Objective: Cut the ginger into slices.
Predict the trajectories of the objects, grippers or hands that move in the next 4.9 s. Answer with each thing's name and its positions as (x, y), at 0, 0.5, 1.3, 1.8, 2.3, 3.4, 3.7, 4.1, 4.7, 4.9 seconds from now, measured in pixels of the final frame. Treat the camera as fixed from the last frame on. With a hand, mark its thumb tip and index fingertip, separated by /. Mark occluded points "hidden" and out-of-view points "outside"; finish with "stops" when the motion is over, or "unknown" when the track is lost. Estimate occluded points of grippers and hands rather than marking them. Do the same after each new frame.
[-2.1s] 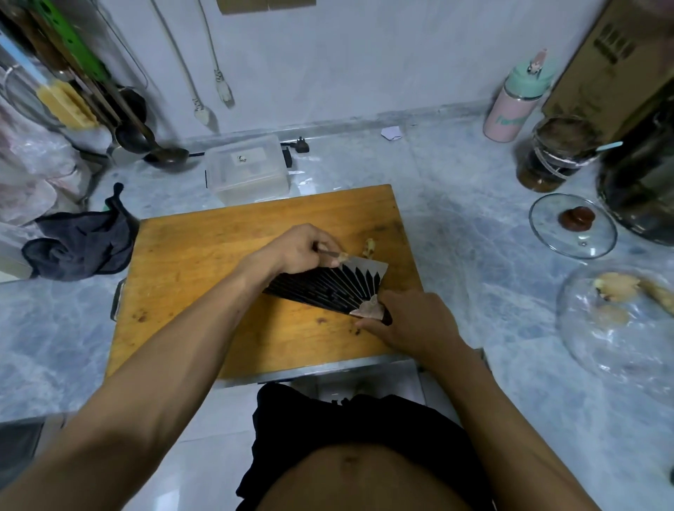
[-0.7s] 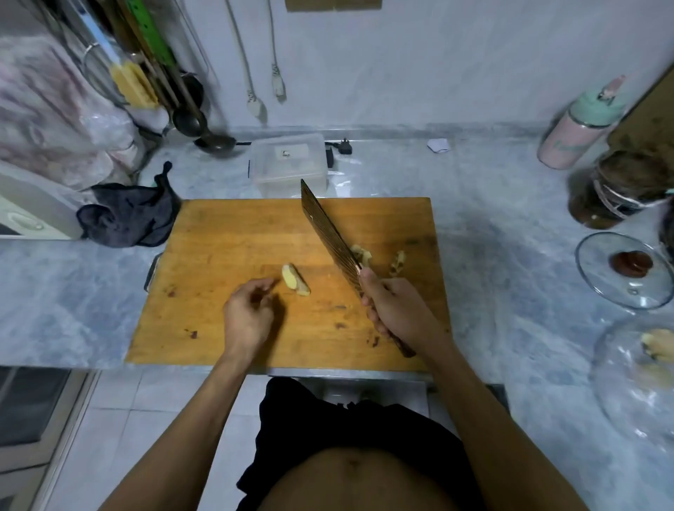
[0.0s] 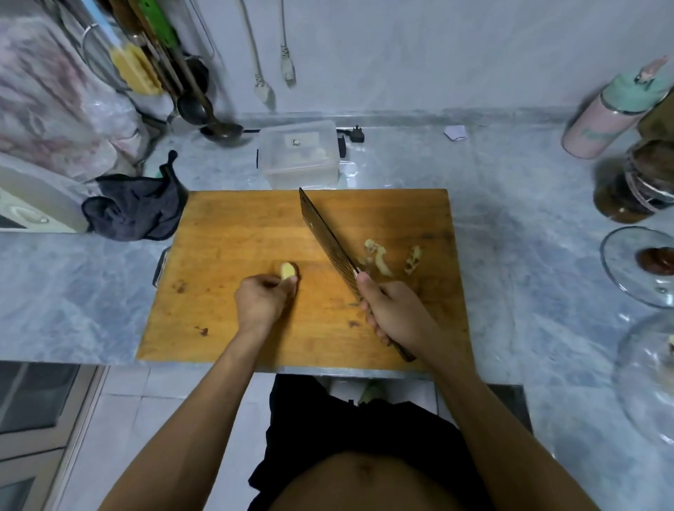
cleaver with black patterned blade: (339, 256) (311, 266) (309, 271) (310, 264) (303, 269) (322, 273) (314, 271) (309, 269) (296, 259) (298, 259)
left hand: (296, 274)/(292, 287) (289, 283)/(298, 284) (292, 280)/(300, 279) (292, 272)/(298, 282) (293, 279)/(299, 281) (290, 287)/(290, 264) (294, 280)/(291, 263) (292, 278)/(293, 263) stops
right hand: (359, 269)/(362, 313) (332, 277)/(338, 322) (329, 280)/(336, 324) (331, 274)/(336, 320) (324, 281)/(334, 326) (343, 282)/(348, 326) (334, 280)/(337, 327) (327, 279)/(333, 326) (316, 275)/(323, 323) (315, 273)/(322, 320)

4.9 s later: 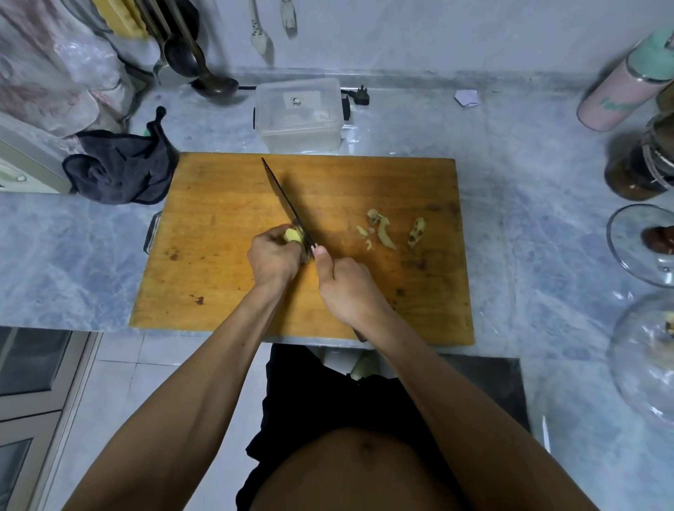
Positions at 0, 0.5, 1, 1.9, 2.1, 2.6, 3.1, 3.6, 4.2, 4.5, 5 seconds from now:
cleaver with black patterned blade: (300, 227) (305, 235) (316, 244) (359, 252) (359, 265) (376, 258) (439, 214) (450, 222) (429, 211) (365, 219) (315, 215)
chunk of ginger: (295, 238) (295, 236) (293, 246) hidden hidden hidden (284, 251) (284, 251) (284, 251) (290, 255) (267, 226)
strip of ginger peel: hidden hidden hidden (364, 227) (356, 231) (365, 202) (348, 234) hidden hidden hidden hidden
small pile of ginger trimmings: (379, 229) (379, 229) (379, 229) (379, 229) (379, 229) (379, 229) (379, 229) (386, 230) (403, 234) stops
left hand: (295, 246)/(297, 231) (297, 246)/(294, 229) (289, 250)/(289, 231) (309, 223)/(311, 209) (351, 250)/(371, 221) (370, 210)/(373, 196) (360, 239)/(355, 227) (370, 243)/(355, 233) (347, 243)/(351, 231) (278, 275)/(284, 248) (269, 228)/(262, 223)
right hand: (318, 242)/(323, 291) (325, 248)/(333, 303) (333, 253)/(339, 302) (373, 288)/(401, 288) (375, 298)/(398, 285) (390, 296)/(414, 290) (443, 249)/(460, 286) (455, 255)/(458, 295) (442, 246)/(451, 288) (380, 248)/(400, 284) (332, 238)/(357, 272)

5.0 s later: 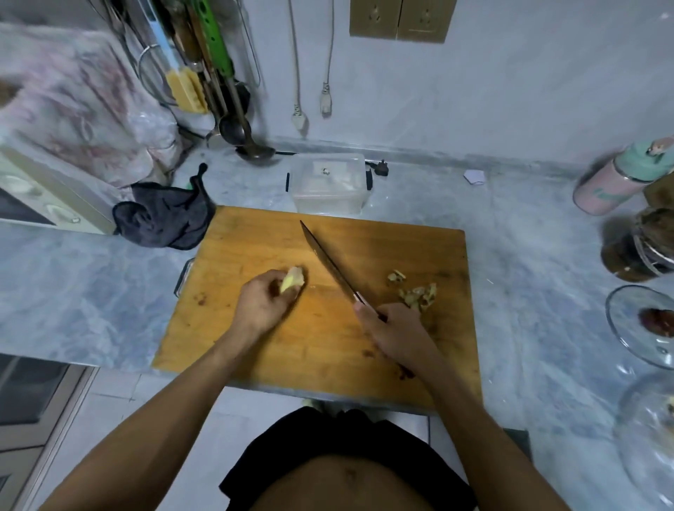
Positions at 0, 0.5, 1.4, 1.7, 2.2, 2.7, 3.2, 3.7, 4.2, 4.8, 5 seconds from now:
cleaver with black patterned blade: (341, 278) (301, 276) (306, 274) (295, 278) (283, 267) (274, 271) (274, 267) (276, 262) (279, 264) (282, 263) (285, 261)
chunk of ginger: (292, 280) (289, 293) (289, 291) (289, 293) (280, 273) stops
left hand: (295, 283)/(287, 277) (284, 289)/(278, 291) (289, 308)/(282, 295) (287, 309)/(287, 291) (280, 286)/(278, 274) (281, 284)/(281, 274) (281, 285)/(282, 275) (282, 284)/(280, 276) stops
right hand: (355, 300)/(376, 333) (316, 291)/(329, 327) (320, 280)/(332, 319) (313, 285)/(333, 324) (305, 271)/(320, 309) (295, 283)/(317, 321) (293, 276)/(316, 315) (295, 271)/(316, 311) (298, 271)/(320, 312) (300, 267)/(321, 314) (302, 264)/(320, 308)

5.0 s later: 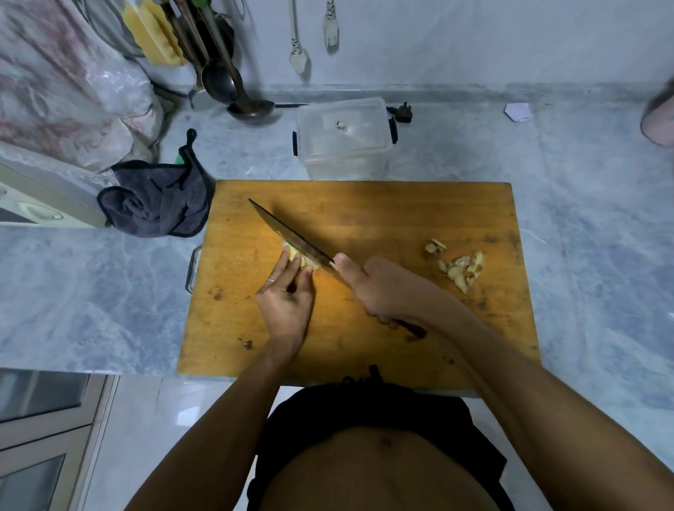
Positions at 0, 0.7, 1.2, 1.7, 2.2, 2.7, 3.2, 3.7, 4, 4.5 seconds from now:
cleaver with black patterned blade: (312, 251) (305, 253) (302, 256) (304, 252) (299, 254) (293, 258) (287, 253) (290, 249) (288, 254) (296, 253)
right hand: (333, 252)/(361, 303) (327, 255)/(355, 306) (324, 267)/(353, 309) (328, 258)/(348, 305) (325, 260)/(357, 306) (318, 271)/(348, 315) (308, 265)/(336, 310) (310, 258)/(338, 309) (309, 268)/(332, 307) (318, 261)/(343, 310)

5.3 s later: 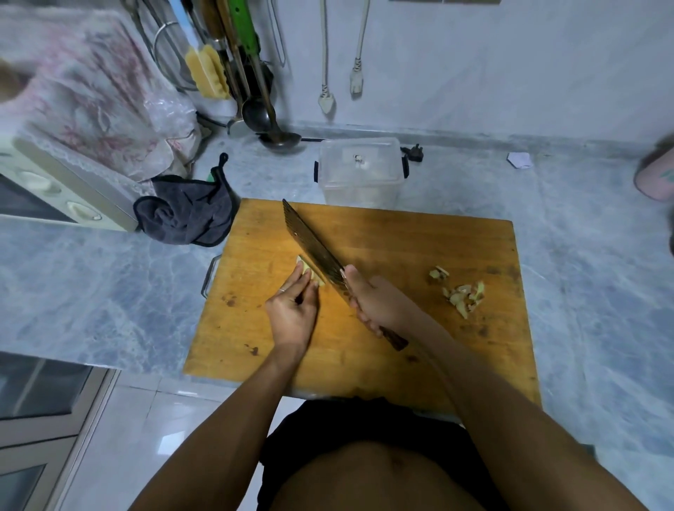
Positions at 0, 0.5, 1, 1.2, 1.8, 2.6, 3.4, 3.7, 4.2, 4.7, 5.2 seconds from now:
cleaver with black patterned blade: (326, 261) (309, 271) (305, 268) (304, 266) (301, 262) (307, 263) (338, 254) (355, 276) (350, 289) (380, 256) (387, 259)
thin yellow ginger slice: hidden hidden hidden hidden hidden hidden hidden (349, 256) (320, 233) (320, 249) (333, 252)
left hand: (311, 284)/(306, 271) (311, 282)/(309, 273) (310, 283)/(312, 273) (308, 284)/(313, 276) (310, 282)/(311, 278) (310, 283)/(307, 271) (301, 279)/(303, 269) (285, 245)/(286, 236) (326, 237)/(326, 231) (313, 255)/(317, 253) (317, 243)/(325, 237)
right hand: (344, 262)/(353, 308) (331, 282)/(358, 324) (325, 284)/(350, 327) (324, 283)/(346, 328) (317, 274)/(335, 317) (326, 276)/(346, 321) (361, 268)/(378, 314) (364, 305)/(396, 310) (368, 323)/(401, 319) (395, 288)/(419, 324) (402, 288)/(415, 326)

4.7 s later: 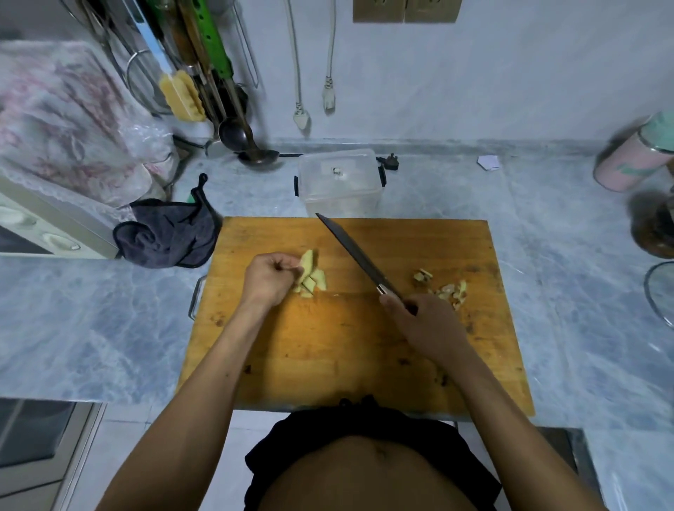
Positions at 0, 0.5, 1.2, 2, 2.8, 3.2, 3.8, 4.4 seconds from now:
cleaver with black patterned blade: (365, 263) (372, 266) (315, 277) (311, 284) (333, 275) (326, 280) (348, 270) (315, 286)
chunk of ginger: (304, 287) (304, 287) (297, 277) (283, 294) (280, 312) (282, 305) (277, 317) (278, 301)
left hand: (300, 268)/(304, 266) (303, 255)/(311, 249) (303, 277)/(293, 278) (275, 288)/(268, 286) (274, 318)/(289, 307) (278, 303)/(282, 299) (294, 280)/(296, 258) (275, 300)/(277, 301)
right hand: (382, 294)/(408, 326) (388, 293)/(404, 329) (340, 290)/(355, 330) (336, 297)/(347, 336) (355, 290)/(361, 330) (350, 295)/(357, 333) (369, 287)/(377, 326) (341, 297)/(350, 335)

